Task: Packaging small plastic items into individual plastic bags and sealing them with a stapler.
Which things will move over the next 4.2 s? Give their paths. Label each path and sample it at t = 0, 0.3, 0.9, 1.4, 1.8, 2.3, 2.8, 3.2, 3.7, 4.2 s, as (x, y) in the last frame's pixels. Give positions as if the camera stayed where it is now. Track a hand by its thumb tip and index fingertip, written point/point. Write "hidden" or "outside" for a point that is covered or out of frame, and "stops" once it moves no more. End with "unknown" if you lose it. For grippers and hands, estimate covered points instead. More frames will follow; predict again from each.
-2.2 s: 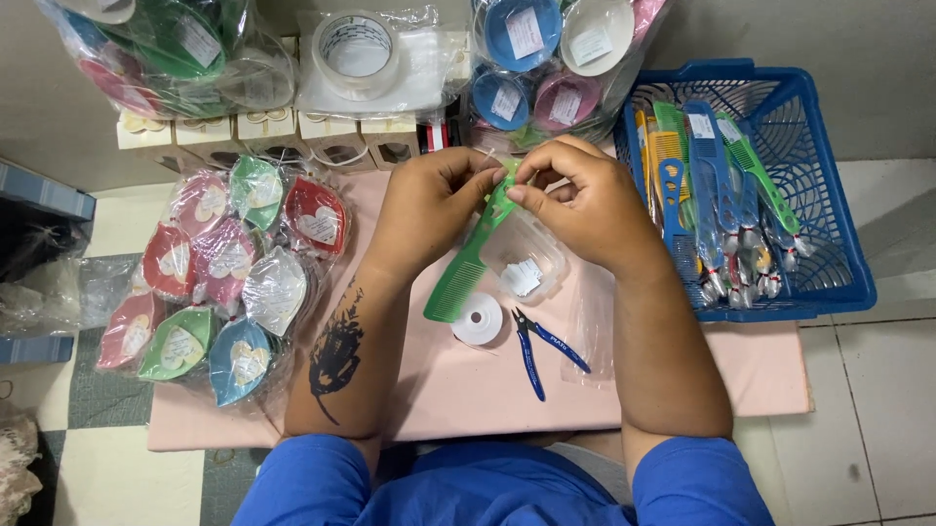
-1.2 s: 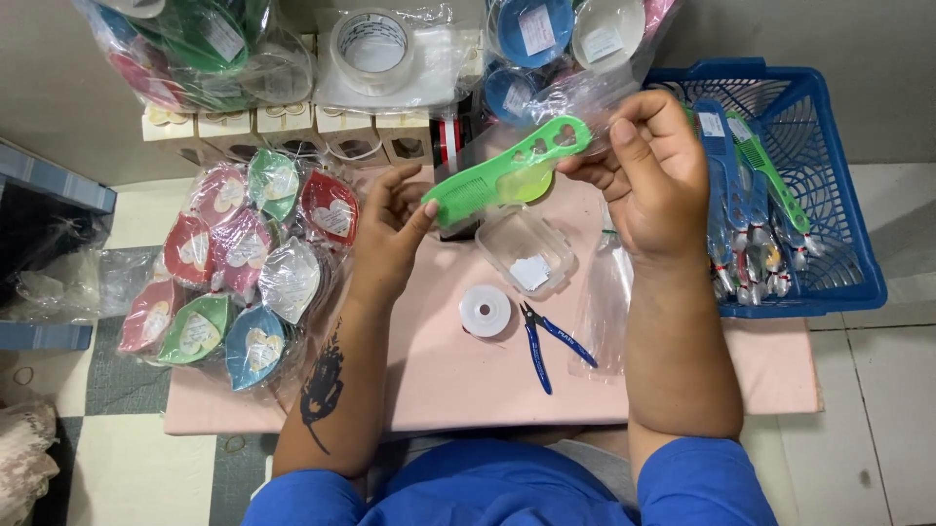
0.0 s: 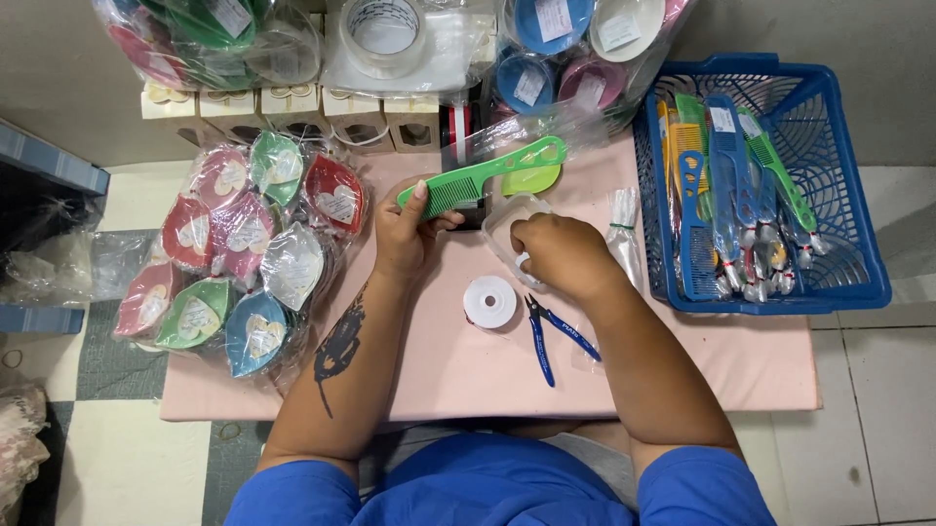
clear plastic sleeve bag: (500, 158) (499, 161) (499, 162) (497, 163) (497, 165) (500, 166) (503, 170) (505, 171) (505, 173) (506, 179)
small white paper label: hidden hidden (522, 247) (516, 233) (548, 201) (557, 200) (628, 157) (630, 153) (614, 155) (583, 167)
right hand: (530, 266)/(527, 254) (531, 253)/(530, 249) (537, 245)/(526, 237) (537, 242)/(523, 227) (565, 214)/(560, 179) (563, 197)/(560, 200) (652, 159)/(657, 160) (649, 158)/(658, 158) (632, 156)/(642, 157) (605, 165)/(609, 161)

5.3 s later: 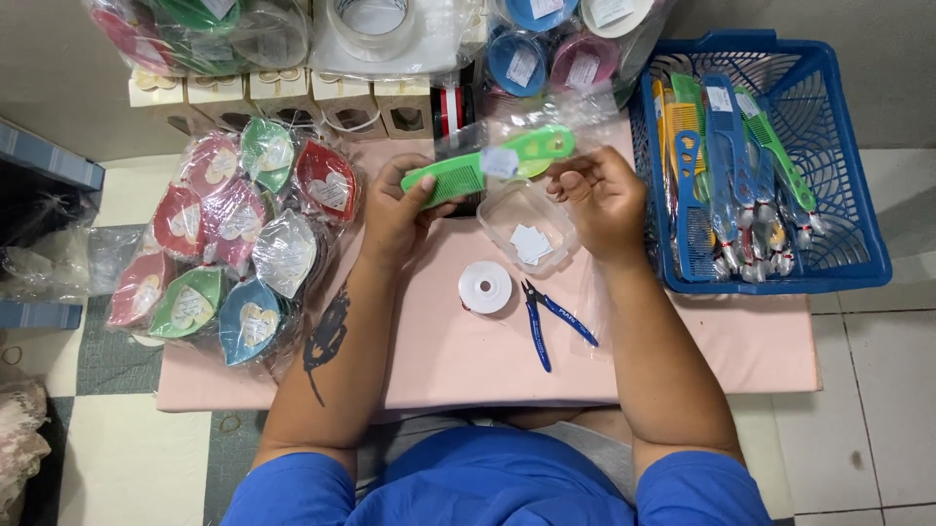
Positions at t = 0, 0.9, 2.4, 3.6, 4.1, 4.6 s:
green plastic comb: (487, 164) (537, 166) (540, 180) (521, 185) (521, 172) (451, 173)
clear plastic sleeve bag: (509, 149) (559, 145) (564, 164) (547, 171) (532, 149) (433, 156)
small white paper label: (499, 162) (515, 187) (507, 199) hidden hidden hidden
left hand: (429, 178)/(425, 162) (487, 212)/(486, 194) (468, 197)/(475, 188) (483, 207)/(489, 205) (486, 212)/(489, 177) (472, 202)/(466, 195)
right hand: (567, 172)/(564, 159) (553, 174)/(554, 169) (545, 174)/(536, 170) (524, 200)/(521, 167) (527, 202)/(527, 196) (515, 199)/(512, 192)

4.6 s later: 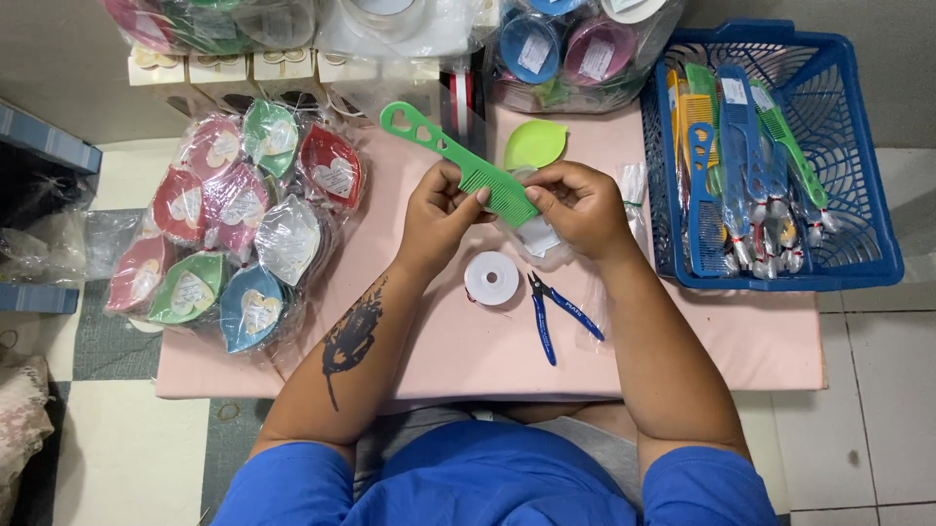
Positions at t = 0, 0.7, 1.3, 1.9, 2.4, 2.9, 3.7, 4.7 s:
green plastic comb: (462, 161) (470, 187) (460, 195) (452, 194) (455, 172) (451, 171) (437, 170) (452, 181)
clear plastic sleeve bag: (445, 143) (445, 180) (437, 189) (428, 191) (432, 166) (427, 164) (416, 161) (430, 172)
left hand: (483, 192)/(477, 184) (441, 166)/(452, 152) (477, 194)/(492, 171) (460, 185)/(479, 176) (485, 200)/(489, 186) (486, 189)/(495, 189) (471, 175)/(471, 179) (481, 183)/(482, 181)
right hand: (527, 189)/(524, 182) (543, 183)/(524, 169) (537, 189)/(518, 173) (542, 188)/(522, 180) (551, 182)/(531, 177) (543, 186)/(523, 186) (564, 193)/(549, 209) (521, 197)/(521, 196)

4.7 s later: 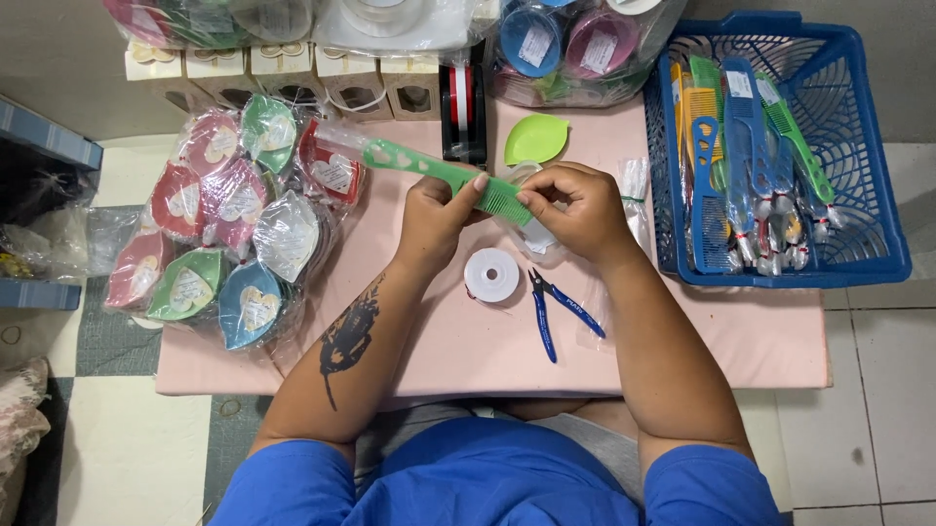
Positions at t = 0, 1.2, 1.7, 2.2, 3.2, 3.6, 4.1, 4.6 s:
green plastic comb: (449, 177) (459, 169) (460, 171) (470, 173) (459, 185) (453, 181) (441, 172) (448, 179)
clear plastic sleeve bag: (427, 168) (437, 159) (438, 161) (448, 163) (438, 178) (431, 174) (419, 171) (424, 178)
left hand: (479, 179)/(481, 177) (487, 187)/(466, 207) (498, 198)/(486, 202) (501, 206)/(490, 199) (497, 184)/(496, 194) (489, 179)/(487, 190) (464, 174)/(466, 178) (463, 173)/(476, 172)
right hand: (519, 193)/(519, 191) (531, 184)/(529, 183) (529, 184)/(522, 165) (519, 195)/(514, 171) (524, 185)/(519, 187) (520, 197)/(517, 186) (545, 179)/(540, 173) (537, 180)/(533, 172)

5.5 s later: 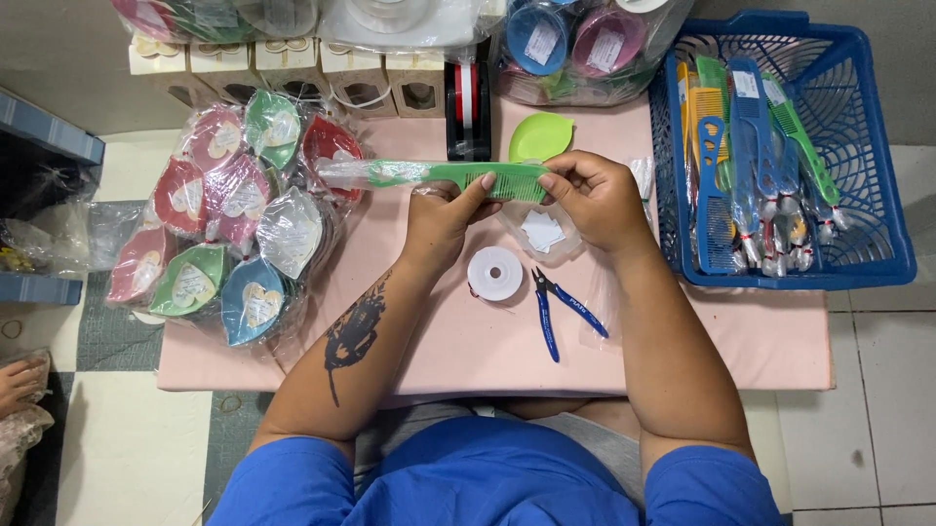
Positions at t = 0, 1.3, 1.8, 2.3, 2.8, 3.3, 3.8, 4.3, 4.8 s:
green plastic comb: (456, 177) (383, 171) (377, 168) (380, 164) (384, 163) (379, 163) (378, 164) (382, 165) (387, 161)
clear plastic sleeve bag: (433, 175) (364, 178) (356, 175) (360, 172) (364, 172) (359, 172) (358, 172) (362, 172) (367, 168)
clear plastic container of labels: (541, 224) (522, 213) (485, 211) (468, 215) stops
left hand: (489, 174)/(486, 187) (410, 171)/(404, 174) (404, 160)/(401, 170) (402, 158)/(401, 193) (404, 163)/(403, 173) (398, 159)/(398, 172) (406, 158)/(403, 168) stops
right hand: (547, 175)/(542, 170) (525, 228)/(525, 212) (534, 202)/(525, 186) (483, 163)/(479, 155) (480, 151)/(478, 153) (480, 174)/(478, 177) (488, 178)/(489, 179) stops

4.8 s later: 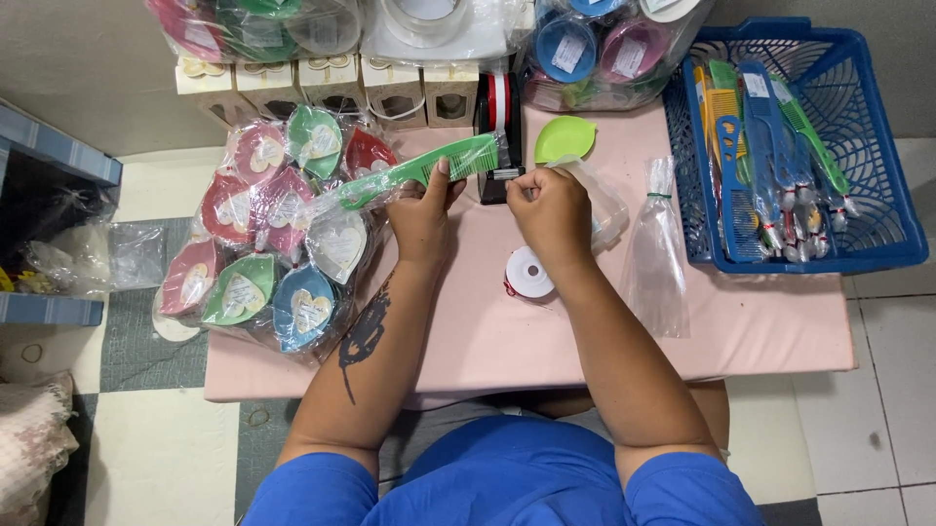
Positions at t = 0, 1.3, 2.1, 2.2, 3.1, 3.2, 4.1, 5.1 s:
green plastic comb: (420, 169) (449, 188) (441, 184) (438, 182) (494, 210) (508, 232) (521, 265) (519, 287)
clear plastic sleeve bag: (401, 177) (429, 195) (421, 190) (418, 188) (480, 198) (499, 216) (519, 248) (520, 269)
left hand: (442, 164)/(439, 175) (480, 184)/(473, 199) (471, 183)/(467, 206) (462, 181)/(460, 195) (471, 181)/(470, 197) (499, 199)/(493, 208) (502, 195)/(501, 183) (517, 202)/(515, 200)
right hand: (517, 186)/(517, 186) (508, 186)/(512, 180) (504, 189)/(493, 171) (503, 196)/(489, 177) (548, 236)/(537, 227) (533, 230)/(521, 214) (521, 222)/(521, 209) (522, 217)/(532, 206)

